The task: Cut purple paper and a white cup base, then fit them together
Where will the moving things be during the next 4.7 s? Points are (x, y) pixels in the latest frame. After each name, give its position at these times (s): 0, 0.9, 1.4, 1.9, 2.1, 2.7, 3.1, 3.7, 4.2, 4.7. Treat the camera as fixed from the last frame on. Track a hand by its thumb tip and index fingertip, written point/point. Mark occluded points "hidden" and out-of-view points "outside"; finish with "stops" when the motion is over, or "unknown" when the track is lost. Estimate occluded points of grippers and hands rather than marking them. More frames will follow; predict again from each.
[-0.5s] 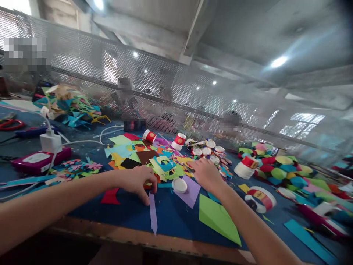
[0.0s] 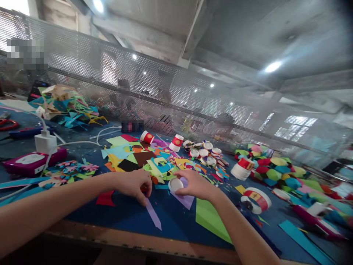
purple paper strip with rounded end: (152, 212) (169, 210) (169, 225) (162, 180) (158, 170) (157, 173) (154, 167) (154, 175) stops
white paper cup base: (176, 185) (173, 199) stops
dark thread snips: (201, 178) (201, 178) (201, 178) (196, 175) (194, 174) (204, 155) (176, 179) (167, 182) (164, 184) (164, 184)
left hand: (146, 206)/(146, 196) (158, 201)/(158, 206) (162, 230)/(169, 225) (162, 184)/(158, 186) (160, 172)/(160, 159) (156, 176)/(159, 167) (151, 172)/(158, 163) (150, 181)/(163, 168) stops
right hand: (176, 195)/(171, 176) (175, 224)/(176, 210) (180, 226)/(174, 229) (197, 175)/(196, 170) (193, 175)/(194, 172) (201, 156)/(201, 159) (172, 181)/(172, 181) (164, 186)/(169, 184) (162, 187)/(167, 186) (162, 185)/(170, 187)

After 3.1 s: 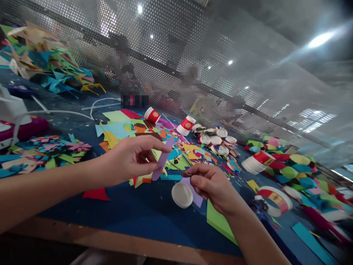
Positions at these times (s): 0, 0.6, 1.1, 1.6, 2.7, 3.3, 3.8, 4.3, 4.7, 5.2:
purple paper strip with rounded end: (163, 158) (163, 169) (163, 171) (163, 172) (145, 189) (146, 187) (134, 198) stops
dark thread snips: (189, 174) (177, 177) (173, 178) (172, 178) (223, 177) (210, 179) (202, 176) (202, 176) (205, 162) (237, 142)
purple paper sheet: (195, 195) (195, 195) (195, 195) (195, 195) (195, 195) (195, 195) (197, 189) (197, 190) (197, 176) (226, 157)
light green paper sheet: (219, 222) (219, 222) (219, 222) (219, 222) (219, 222) (219, 222) (219, 222) (219, 222) (219, 222) (233, 212)
left hand: (159, 165)/(169, 153) (157, 176)/(176, 161) (157, 179)/(175, 161) (158, 178)/(178, 161) (144, 196)/(156, 194) (148, 189)/(151, 189) (151, 198)/(153, 185) (162, 185)/(160, 178) (205, 222)/(203, 212) (219, 226)/(217, 215)
right hand: (186, 178)/(185, 177) (176, 186)/(180, 181) (173, 187)/(178, 183) (174, 184)/(182, 186) (214, 171)/(217, 175) (198, 181)/(207, 187) (198, 180)/(200, 176) (198, 181)/(200, 179) (198, 166)/(200, 164) (226, 143)/(228, 141)

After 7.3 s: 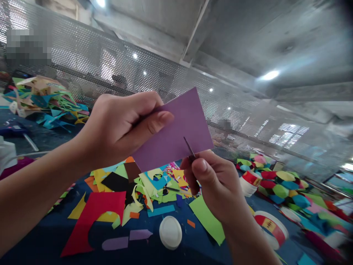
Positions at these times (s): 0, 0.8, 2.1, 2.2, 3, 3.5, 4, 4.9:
purple paper sheet: (174, 132) (173, 134) (176, 140) (176, 139) (167, 122) (173, 145) (172, 147) (175, 152)
left hand: (166, 111)/(147, 130) (169, 110)/(146, 130) (180, 121)/(153, 135) (175, 117)/(151, 134) (156, 92)/(130, 122) (174, 123)/(151, 140) (177, 123)/(152, 142) (165, 145)/(150, 149)
right hand: (190, 157)/(176, 173) (192, 156)/(183, 175) (191, 159)/(198, 186) (192, 159)/(190, 183) (187, 161)/(188, 178) (190, 159)/(187, 180) (189, 158)/(183, 177) (189, 158)/(175, 173)

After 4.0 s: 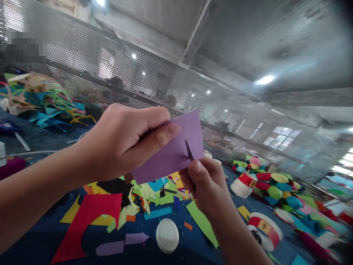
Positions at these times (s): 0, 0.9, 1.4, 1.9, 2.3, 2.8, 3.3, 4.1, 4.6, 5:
dark thread snips: (191, 157) (190, 158) (193, 161) (191, 158) (191, 156) (188, 153) (196, 147) (190, 170) (187, 177) (188, 169)
purple paper sheet: (171, 149) (174, 154) (177, 163) (178, 165) (179, 169) (176, 167) (151, 175) (155, 178) (151, 185) (151, 185)
rectangular purple paper strip: hidden hidden hidden hidden hidden hidden hidden (190, 194) (186, 192) (185, 179)
left hand: (177, 125)/(150, 144) (164, 147)/(148, 151) (161, 153)/(149, 159) (164, 155)/(150, 162) (165, 160)/(158, 168) (166, 158)/(155, 165) (157, 164)/(146, 168) (155, 173)/(153, 170) unknown
right hand: (188, 160)/(182, 179) (188, 160)/(173, 175) (191, 166)/(174, 177) (186, 165)/(175, 172) (188, 162)/(172, 173) (182, 160)/(178, 179) (201, 144)/(188, 162) (186, 180)/(191, 178) (183, 189)/(184, 183) (180, 176)/(180, 174)

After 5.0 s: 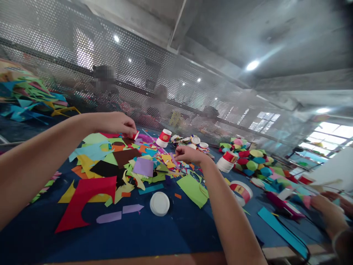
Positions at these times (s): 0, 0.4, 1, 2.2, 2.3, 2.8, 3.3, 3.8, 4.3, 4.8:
dark thread snips: (178, 151) (176, 138) (175, 132) (181, 133) (181, 133) (181, 132) (178, 136) (179, 158) (177, 168) (177, 168)
rectangular purple paper strip: (175, 160) (167, 153) (172, 107) (180, 120) (179, 120) (180, 122) (164, 133) (153, 163) (139, 187) (138, 196)
small purple paper offcut: hidden hidden hidden hidden hidden hidden (184, 153) (184, 153) (159, 208) (157, 207)
left hand: (135, 134)/(132, 136) (164, 145)/(167, 139) (164, 114)/(156, 117) (170, 123)/(167, 126) (171, 124)/(167, 126) (170, 125)/(166, 128) (163, 134)/(165, 125) (150, 163)/(153, 158) (136, 189)/(140, 181) (133, 199)/(141, 187)
right hand: (171, 157)/(171, 156) (166, 148)/(172, 148) (179, 124)/(169, 140) (184, 126)/(170, 141) (183, 126)/(171, 141) (179, 126)/(173, 146) (181, 126)/(172, 142) (173, 159)/(174, 156) (162, 206)/(159, 202) (164, 210)/(160, 207)

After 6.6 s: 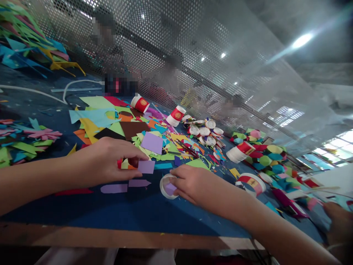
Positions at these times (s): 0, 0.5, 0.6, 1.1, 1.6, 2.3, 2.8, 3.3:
dark thread snips: (188, 150) (188, 150) (188, 150) (192, 147) (190, 141) (175, 154) (175, 156) (182, 154)
rectangular purple paper strip: (146, 167) (146, 168) (146, 168) (149, 157) (149, 131) (164, 138) (166, 144) (164, 143)
small purple paper offcut: (169, 183) (168, 181) (176, 178) (193, 184) (193, 184) hidden hidden hidden
left hand: (140, 169)/(146, 163) (139, 170)/(146, 164) (138, 169)/(145, 164) (142, 163)/(149, 151) (148, 134)/(143, 135) (162, 139)/(157, 132) (166, 145)/(161, 132) (166, 143)/(160, 131)

